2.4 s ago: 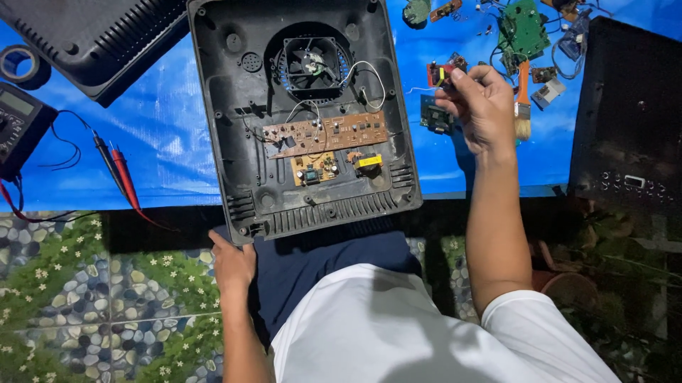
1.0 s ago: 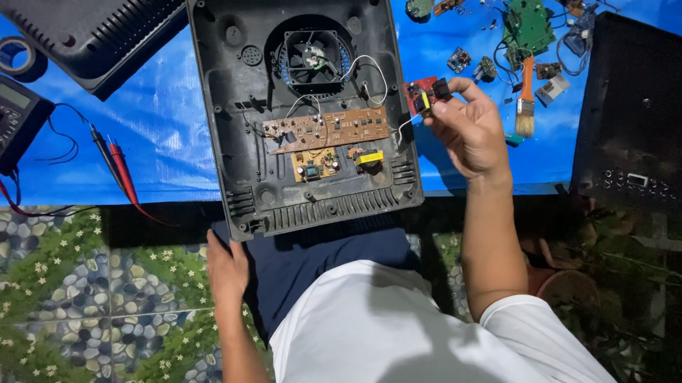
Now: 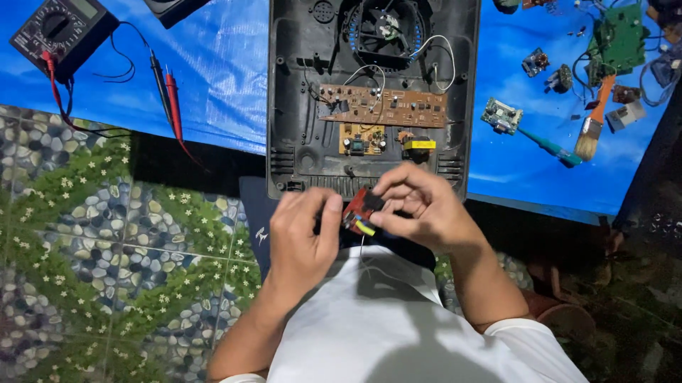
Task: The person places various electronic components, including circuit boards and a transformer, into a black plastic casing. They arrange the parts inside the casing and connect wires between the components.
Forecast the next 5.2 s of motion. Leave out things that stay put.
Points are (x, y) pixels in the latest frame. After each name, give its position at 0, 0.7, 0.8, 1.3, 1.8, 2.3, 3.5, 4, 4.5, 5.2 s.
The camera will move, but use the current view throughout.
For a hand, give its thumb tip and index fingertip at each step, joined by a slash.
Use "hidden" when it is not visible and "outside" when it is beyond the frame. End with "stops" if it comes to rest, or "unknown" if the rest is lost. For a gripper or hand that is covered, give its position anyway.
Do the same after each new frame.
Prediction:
red circuit board with white wire: (362, 212) (338, 223) (337, 221) (341, 234) (379, 198) (398, 179) (405, 178) stops
left hand: (335, 199)/(342, 206) (322, 212)/(321, 242) (322, 211)/(319, 241) (331, 211)/(328, 250) (319, 211)/(339, 243) (325, 214)/(333, 254) (318, 220)/(308, 235) (312, 218)/(305, 239) stops
right hand: (378, 222)/(379, 192) (350, 227)/(341, 206) (351, 231)/(343, 209) (351, 253)/(340, 214) (385, 216)/(385, 189) (402, 194)/(404, 168) (412, 166)/(433, 124) (411, 156)/(415, 140) (418, 183)/(438, 156) (422, 182)/(423, 172)

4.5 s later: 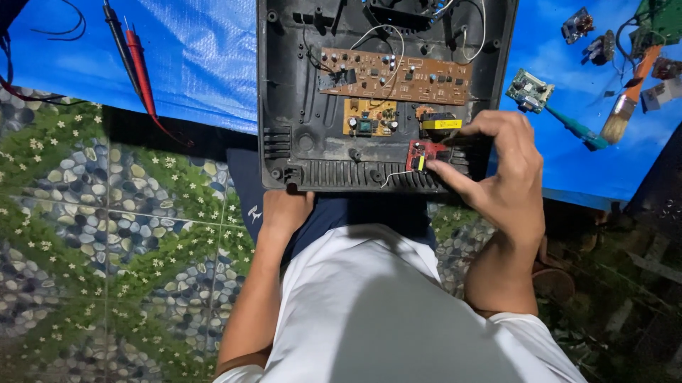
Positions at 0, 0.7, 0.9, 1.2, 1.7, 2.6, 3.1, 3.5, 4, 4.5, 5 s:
red circuit board with white wire: (425, 155) (425, 153) (426, 153) (431, 152) (413, 150) (325, 130) (317, 139) (321, 140) (324, 134) (329, 136) (330, 134)
left hand: (305, 186)/(299, 206) (305, 183)/(298, 202) (306, 182)/(297, 200) (306, 184)/(297, 199) (307, 180)/(299, 199) (301, 177)/(299, 198) (297, 174)/(297, 196) (298, 174)/(298, 197) (300, 175)/(296, 192) (301, 175)/(294, 186) (295, 176)/(286, 182)
right hand: (437, 159)/(466, 130) (441, 158)/(443, 147) (440, 159)/(441, 144) (447, 157)/(444, 153) (430, 148)/(428, 146) (337, 131)/(340, 130) (331, 149)/(325, 134) (331, 146)/(323, 138) (338, 144)/(330, 130) (348, 141)/(336, 134) (347, 141)/(338, 131)

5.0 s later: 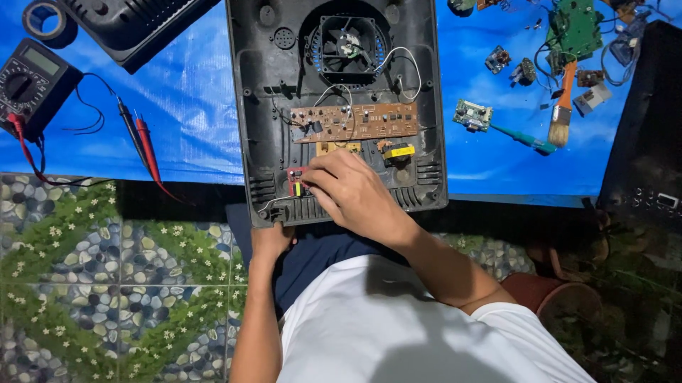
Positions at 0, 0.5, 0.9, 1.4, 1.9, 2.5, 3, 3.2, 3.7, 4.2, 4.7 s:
right hand: (313, 185)/(304, 178) (316, 186)/(306, 178) (387, 171)/(389, 140) (377, 171)/(376, 144) (343, 173)/(345, 152) (344, 173)/(343, 148) (339, 173)/(342, 151) (319, 193)/(320, 174) (302, 188)/(299, 185) (290, 190)/(290, 186) (292, 187)/(290, 185)

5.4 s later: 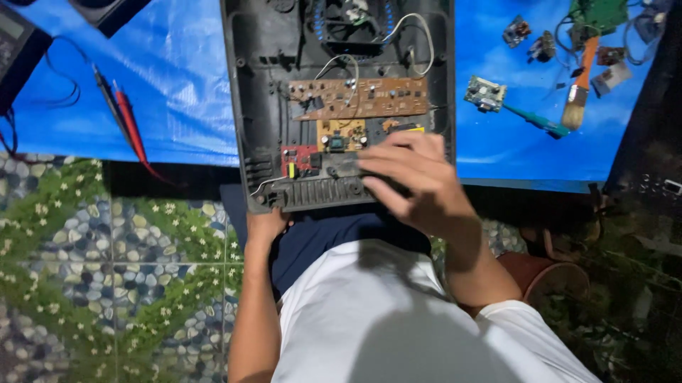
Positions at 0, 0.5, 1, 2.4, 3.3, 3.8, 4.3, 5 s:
right hand: (363, 178)/(359, 165) (520, 122)/(530, 107) (559, 123)/(562, 113) (609, 47)/(616, 34) (612, 32)/(615, 28) (609, 52)/(616, 42) (601, 29)/(608, 24) (564, 76)/(580, 64)

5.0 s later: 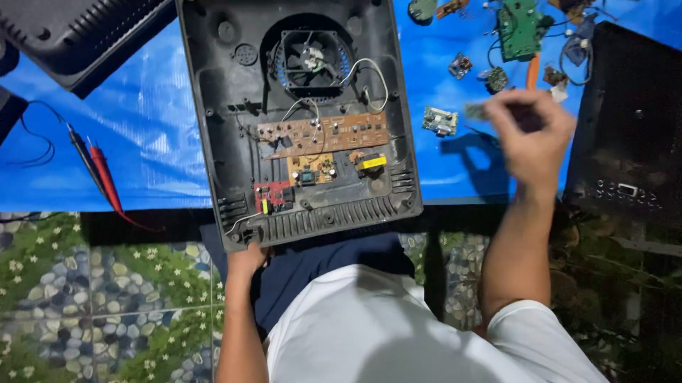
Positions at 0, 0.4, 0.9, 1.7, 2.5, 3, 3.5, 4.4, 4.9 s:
small green circuit board: (475, 111) (359, 189) (363, 188) (368, 185) (369, 181) (369, 181) (369, 181) (369, 181) hidden
narrow brown circuit board strip: (452, 7) hidden hidden hidden hidden outside (444, 1) (432, 39) (321, 191)
right hand: (485, 107)/(495, 97) (367, 183)/(369, 184) (371, 185)/(367, 184) (379, 184)/(374, 178) (427, 129)/(425, 118) outside (461, 10)/outside (451, 52)/(449, 34) (348, 188)/(343, 182)

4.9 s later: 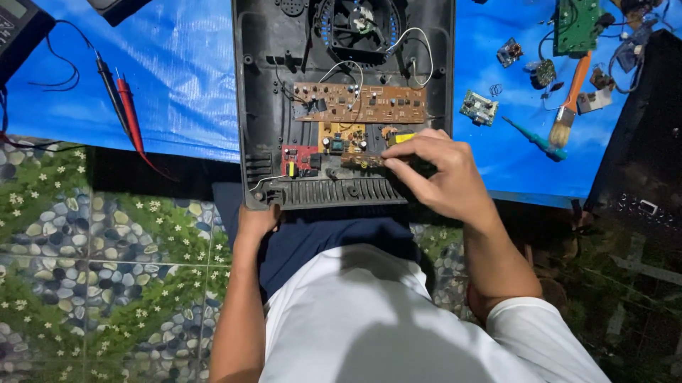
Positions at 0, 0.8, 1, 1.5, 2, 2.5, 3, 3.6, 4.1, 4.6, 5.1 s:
narrow brown circuit board strip: (361, 162) (353, 173) (354, 173) (351, 175) (357, 174) (357, 174) (357, 174) (347, 176) (349, 170) (348, 169) (354, 170)
right hand: (390, 163)/(386, 156) (380, 170)/(373, 164) (379, 167)/(374, 161) (378, 172)/(370, 165) (406, 177)/(396, 171) (406, 148)/(404, 132) (399, 151)/(402, 130) (357, 174)/(362, 175) (362, 168)/(365, 168) (363, 172)/(364, 161) (401, 166)/(397, 160)

